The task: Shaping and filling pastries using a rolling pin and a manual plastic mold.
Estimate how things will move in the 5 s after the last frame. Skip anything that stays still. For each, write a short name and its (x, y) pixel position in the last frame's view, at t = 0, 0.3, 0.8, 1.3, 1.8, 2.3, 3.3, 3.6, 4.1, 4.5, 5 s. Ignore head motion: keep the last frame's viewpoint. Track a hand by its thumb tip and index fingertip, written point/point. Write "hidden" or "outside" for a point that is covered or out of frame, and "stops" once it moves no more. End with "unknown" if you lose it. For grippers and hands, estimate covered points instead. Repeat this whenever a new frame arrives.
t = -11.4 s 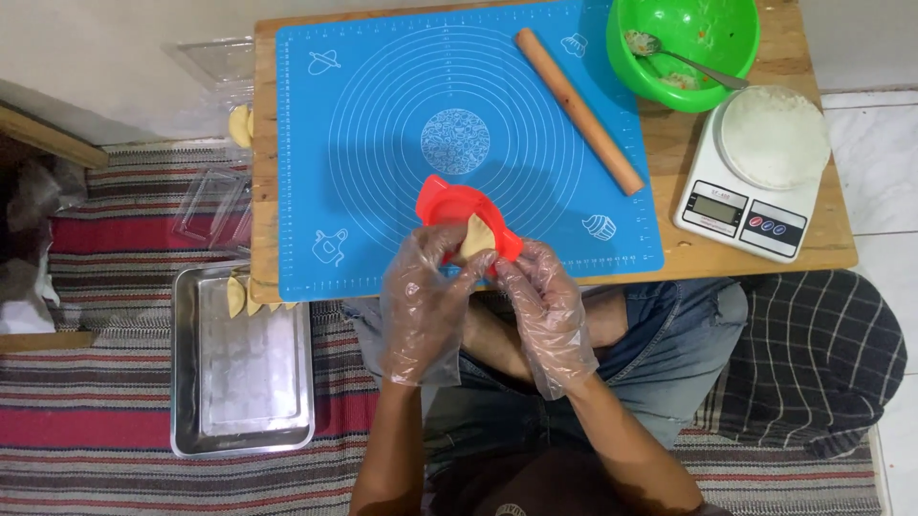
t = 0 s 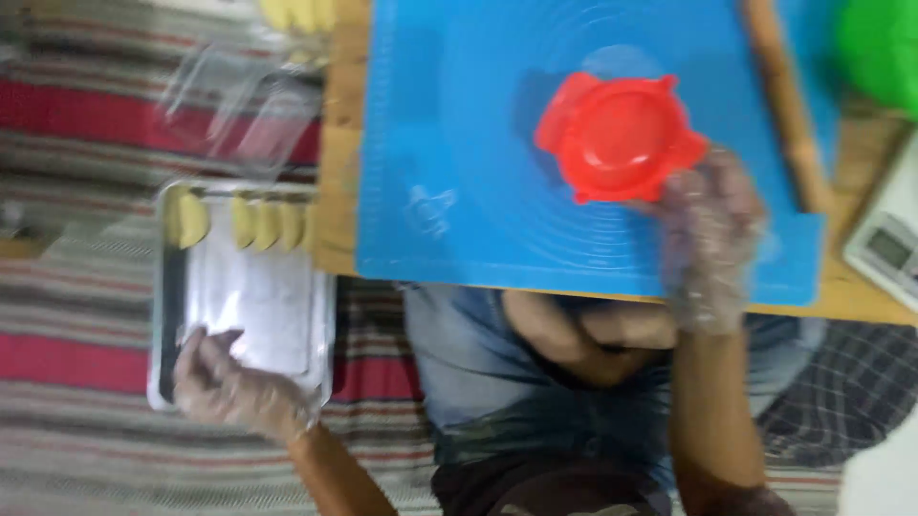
red plastic pastry mold: (621, 139) (661, 189) (587, 366) (594, 370) (621, 367) (620, 366) (609, 382) (626, 380) (632, 382) (603, 369) (620, 375)
crumpled white tissue: hidden hidden hidden hidden (687, 335) (734, 403) (671, 382) (691, 399) (718, 357) (678, 383) (666, 390)
left hand: (207, 337)/(199, 328) (374, 334)/(395, 338) (613, 406)/(557, 308) (593, 393)/(565, 289) (579, 339)/(640, 322) (610, 361)/(597, 354) (628, 417)/(619, 397) (635, 424)/(627, 402) (643, 425)/(627, 395) (603, 403)/(587, 380) (629, 410)/(614, 385)
right hand: (682, 183)/(695, 148) (728, 239)/(735, 196) (597, 444)/(619, 432) (668, 304)/(674, 280) (681, 332)/(700, 342) (726, 380)/(741, 372) (671, 385)/(686, 380) (705, 408)/(711, 401) (721, 374)/(730, 365) (669, 396)/(670, 380) (676, 410)/(686, 396)

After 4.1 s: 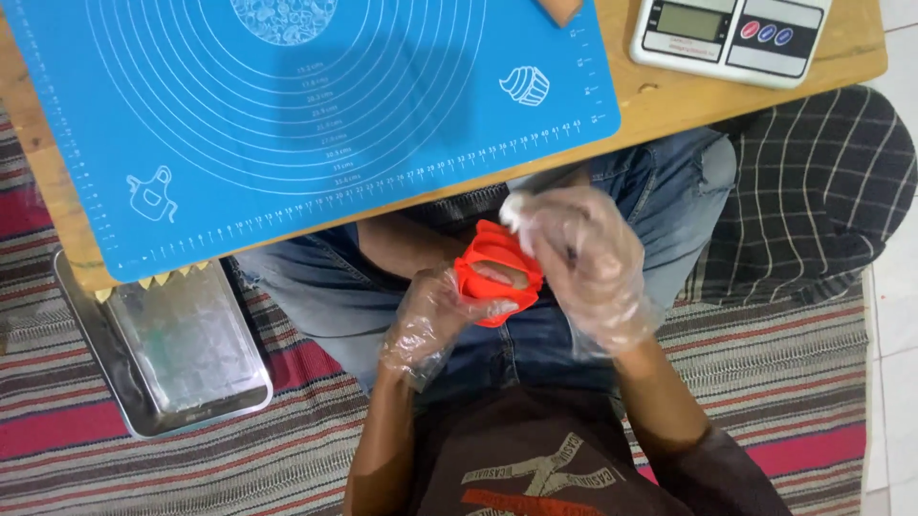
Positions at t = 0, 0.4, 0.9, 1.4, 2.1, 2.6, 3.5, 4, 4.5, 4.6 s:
red plastic pastry mold: (496, 272) (482, 269) (478, 270) (479, 271) (462, 258) (482, 247) (473, 264) (485, 248) (481, 235) (477, 234)
crumpled white tissue: (515, 215) (537, 256) (518, 268) (524, 280) (509, 281) (438, 297) (523, 273) (534, 278) (528, 266) (527, 266)
left hand: (515, 311)/(499, 287) (487, 303)/(472, 286) (495, 301)/(479, 282) (492, 301)/(477, 279) (484, 290)/(471, 274) (476, 294)/(473, 285) (462, 248)/(467, 269) (421, 236)/(459, 267) (454, 258)/(447, 236) (448, 264)/(442, 229)
right hand: (528, 231)/(527, 218) (530, 273)/(529, 256) (538, 285)/(536, 267) (523, 281)/(533, 271) (510, 293)/(515, 294) (462, 310)/(457, 305) (516, 276)/(512, 269) (512, 274)/(523, 251) (515, 261)/(522, 252) (531, 261)/(530, 256)

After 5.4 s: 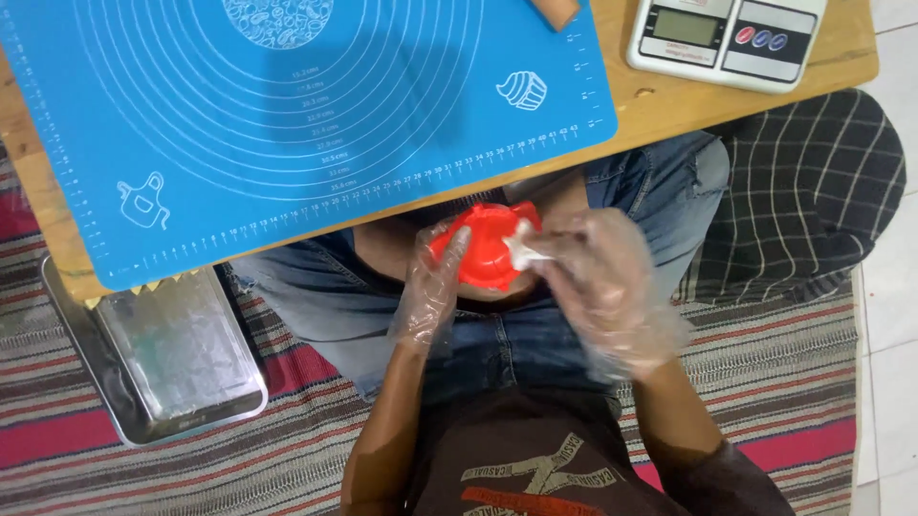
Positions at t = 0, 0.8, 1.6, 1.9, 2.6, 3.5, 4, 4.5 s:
red plastic pastry mold: (485, 247) (479, 254) (484, 261) (485, 267) (488, 257) (482, 250) (468, 245) (482, 264)
crumpled white tissue: (522, 247) (515, 292) (486, 306) (491, 246) (493, 254) (496, 246) (496, 278) (527, 250)
left hand: (473, 233)/(467, 229) (465, 230)/(467, 240) (441, 247)/(445, 215) (443, 242)/(454, 226) (455, 237)/(467, 231) (445, 225)/(464, 265) (415, 222)/(439, 253) (427, 236)/(453, 276)
right hand: (531, 249)/(529, 232) (518, 286)/(510, 284) (493, 292)/(483, 292) (514, 251)/(497, 239) (505, 267)/(506, 266) (513, 257)/(507, 244) (510, 288)/(510, 281) (534, 246)/(529, 234)

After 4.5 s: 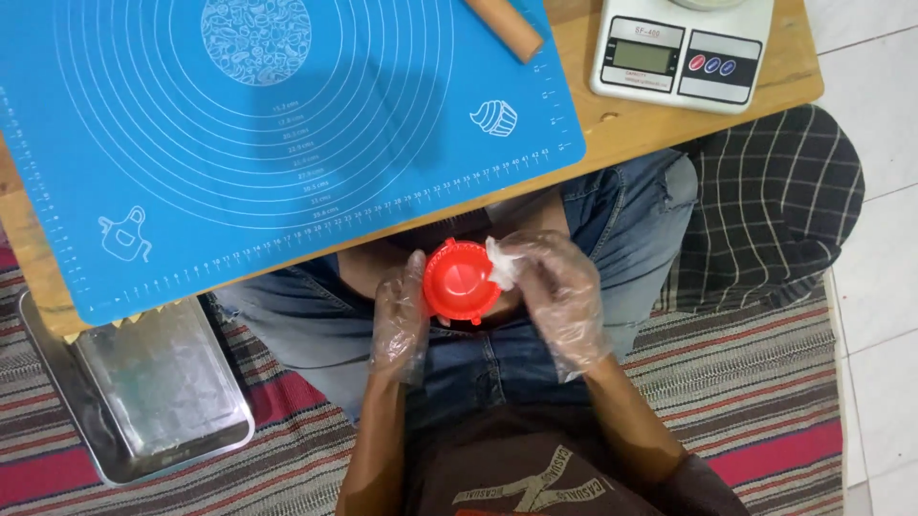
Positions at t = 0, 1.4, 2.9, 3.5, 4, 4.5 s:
red plastic pastry mold: (460, 281) (434, 267) (447, 290) (450, 279) (465, 280) (479, 252)
crumpled white tissue: (502, 265) (510, 263) hidden (466, 270) (451, 277) (450, 296)
left hand: (406, 256)/(433, 293) (378, 273)/(410, 288) (432, 257)/(446, 298) (483, 299)/(471, 272) (457, 304)/(483, 282) (432, 262)/(439, 273)
right hand: (508, 261)/(503, 250) (501, 270)/(505, 261) (441, 272)/(437, 253) (457, 264)/(443, 253) (463, 279)/(446, 269) (450, 310)/(441, 297)

